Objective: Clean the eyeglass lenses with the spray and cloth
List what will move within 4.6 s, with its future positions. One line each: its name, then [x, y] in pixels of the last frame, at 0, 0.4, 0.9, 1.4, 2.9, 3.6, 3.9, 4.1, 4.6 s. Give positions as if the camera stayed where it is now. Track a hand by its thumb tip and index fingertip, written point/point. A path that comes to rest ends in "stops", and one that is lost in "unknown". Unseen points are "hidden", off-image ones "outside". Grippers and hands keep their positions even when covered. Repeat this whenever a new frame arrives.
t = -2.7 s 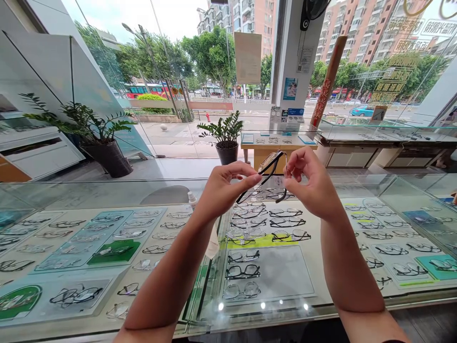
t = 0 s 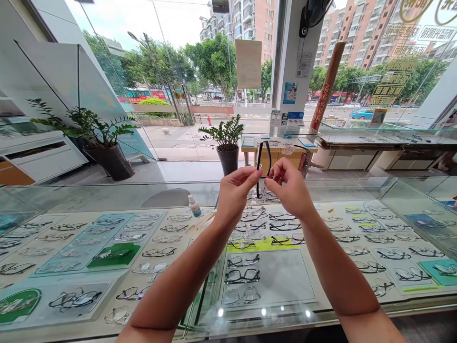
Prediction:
black-framed eyeglasses: [263, 168] [264, 167] [263, 169] [259, 168] [263, 166] [279, 162] [278, 162] [279, 162] [285, 163]
small spray bottle: [194, 206] [194, 206] [194, 206] [194, 206] [194, 206] [194, 206] [192, 205] [192, 207] [225, 174]
left hand: [263, 173]/[261, 172] [261, 172]/[259, 171] [257, 169]/[255, 170] [242, 162]/[240, 164] [261, 173]/[259, 174] [196, 178]/[187, 172] [204, 207]/[197, 202] [204, 205]/[200, 204] [228, 169]/[232, 163]
right hand: [265, 181]/[277, 178] [267, 180]/[278, 177] [270, 177]/[281, 175] [274, 171]/[287, 173] [254, 183]/[252, 175] [271, 173]/[265, 178] [271, 174]/[266, 180] [271, 173]/[266, 179] [278, 169]/[268, 177]

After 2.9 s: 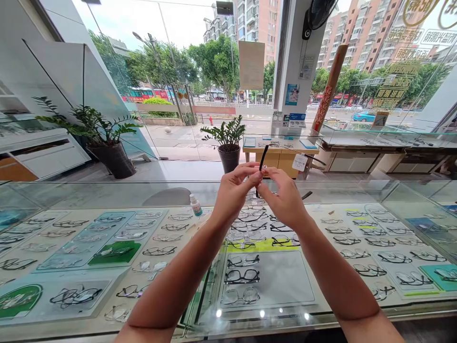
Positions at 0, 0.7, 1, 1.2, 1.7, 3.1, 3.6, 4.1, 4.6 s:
black-framed eyeglasses: [266, 167] [281, 163] [281, 163] [281, 163] [288, 164] [262, 174] [265, 172] [265, 173] [271, 173]
small spray bottle: [196, 206] [196, 206] [194, 204] [194, 206] [231, 173] [235, 190] [207, 174] [192, 191] [193, 194]
left hand: [264, 173]/[262, 175] [199, 178]/[189, 172] [205, 206]/[198, 202] [205, 205]/[201, 204] [231, 169]/[234, 163] [248, 178]/[239, 205] [213, 166]/[217, 176] [201, 193]/[196, 190] [195, 190]/[184, 185]
right hand: [256, 183]/[254, 176] [273, 173]/[267, 179] [273, 175]/[268, 181] [274, 174]/[268, 180] [280, 170]/[270, 177] [263, 172]/[255, 178] [268, 168]/[259, 175] [269, 168]/[259, 176] [273, 168]/[263, 175]

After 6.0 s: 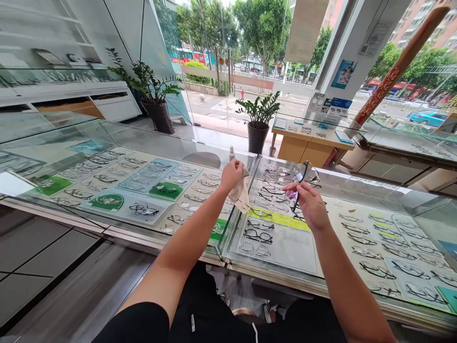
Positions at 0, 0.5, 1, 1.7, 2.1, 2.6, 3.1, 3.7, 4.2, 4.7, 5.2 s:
black-framed eyeglasses: [298, 185] [292, 190] [293, 190] [289, 193] [287, 196] [285, 196] [286, 196] [285, 197] [311, 187] [309, 184] [304, 185]
beige cleaning cloth: [241, 191] hidden hidden [292, 178] [285, 183] [290, 183] [290, 180] [287, 183] [291, 186] [296, 206] [294, 202]
right hand: [298, 186]/[289, 190] [292, 190]/[281, 196] [292, 192]/[282, 199] [287, 195]/[278, 201] [285, 198]/[279, 208] [283, 196]/[277, 207] [285, 196]/[278, 205] [281, 197]/[276, 208] [312, 185]/[301, 192] [309, 183]/[297, 188] [302, 184]/[292, 189]

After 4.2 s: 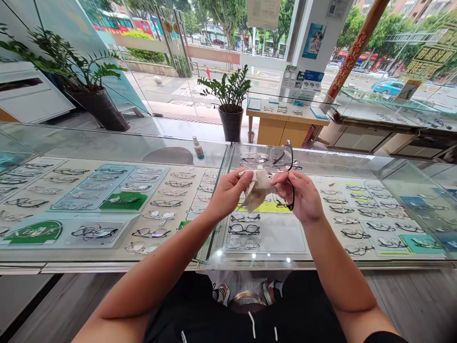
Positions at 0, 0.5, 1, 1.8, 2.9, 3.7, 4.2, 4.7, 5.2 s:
black-framed eyeglasses: [287, 176] [285, 172] [279, 175] [271, 177] [276, 177] [272, 177] [269, 180] [271, 179] [276, 179]
beige cleaning cloth: [256, 188] [269, 208] [268, 202] [261, 200] [267, 200] [261, 197] [261, 197] [260, 196] [265, 198]
left hand: [253, 171]/[256, 183] [271, 190]/[260, 202] [270, 192]/[270, 196] [266, 186]/[273, 186] [270, 193]/[276, 192] [264, 184]/[267, 193] [266, 186]/[266, 190] [265, 182]/[268, 182] [266, 190]/[274, 190]
right hand: [288, 174]/[277, 184] [285, 172]/[273, 179] [278, 174]/[267, 181] [269, 182]/[258, 186] [274, 174]/[275, 180] [269, 180]/[267, 181] [267, 181]/[265, 184] [266, 182]/[265, 184] [274, 177]/[274, 181]

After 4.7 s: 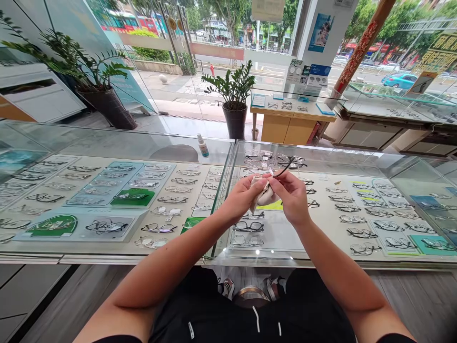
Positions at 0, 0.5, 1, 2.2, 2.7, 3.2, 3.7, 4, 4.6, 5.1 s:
black-framed eyeglasses: [275, 177] [280, 177] [276, 176] [277, 177] [277, 177] [275, 179] [275, 176] [279, 175] [292, 170] [295, 169]
beige cleaning cloth: [264, 193] [269, 196] [268, 194] [268, 194] [268, 195] [267, 195] [266, 193] [266, 192] [260, 166] [269, 181]
left hand: [269, 179]/[272, 180] [270, 188]/[278, 187] [272, 183]/[273, 182] [272, 186]/[272, 186] [268, 182]/[271, 191] [266, 180]/[269, 188] [267, 181]/[270, 184] [260, 173]/[262, 187] [263, 187]/[273, 171] [277, 208]/[287, 182]
right hand: [270, 179]/[269, 182] [278, 175]/[278, 179] [272, 177]/[271, 181] [273, 178]/[272, 180] [274, 178]/[274, 180] [271, 180]/[270, 183] [270, 179]/[268, 180] [276, 175]/[274, 175] [289, 169]/[288, 175] [292, 169]/[291, 175]

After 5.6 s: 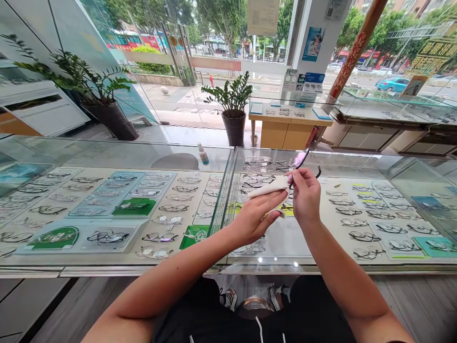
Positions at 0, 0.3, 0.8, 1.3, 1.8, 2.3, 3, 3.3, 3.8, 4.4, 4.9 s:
black-framed eyeglasses: [297, 170] [284, 180] [275, 188] [274, 188] [274, 190] [286, 182] [289, 180] [288, 181] [285, 180] [275, 191] [271, 192]
beige cleaning cloth: [268, 189] [258, 177] [253, 171] [252, 170] [252, 170] [262, 180] [254, 177] [240, 180] [223, 185] [203, 200] [203, 200]
left hand: [278, 215]/[290, 192] [261, 196]/[267, 172] [262, 194]/[272, 173] [261, 193]/[271, 172] [261, 193]/[271, 172] [269, 207]/[281, 185] [231, 168]/[245, 163] unknown
right hand: [293, 171]/[293, 177] [280, 177]/[281, 182] [273, 183]/[276, 191] [272, 184]/[276, 192] [271, 184]/[275, 193] [287, 171]/[287, 176] [288, 171]/[288, 178] [287, 173]/[288, 179] [285, 175]/[285, 181] [274, 190]/[276, 195] [273, 195]/[276, 201]

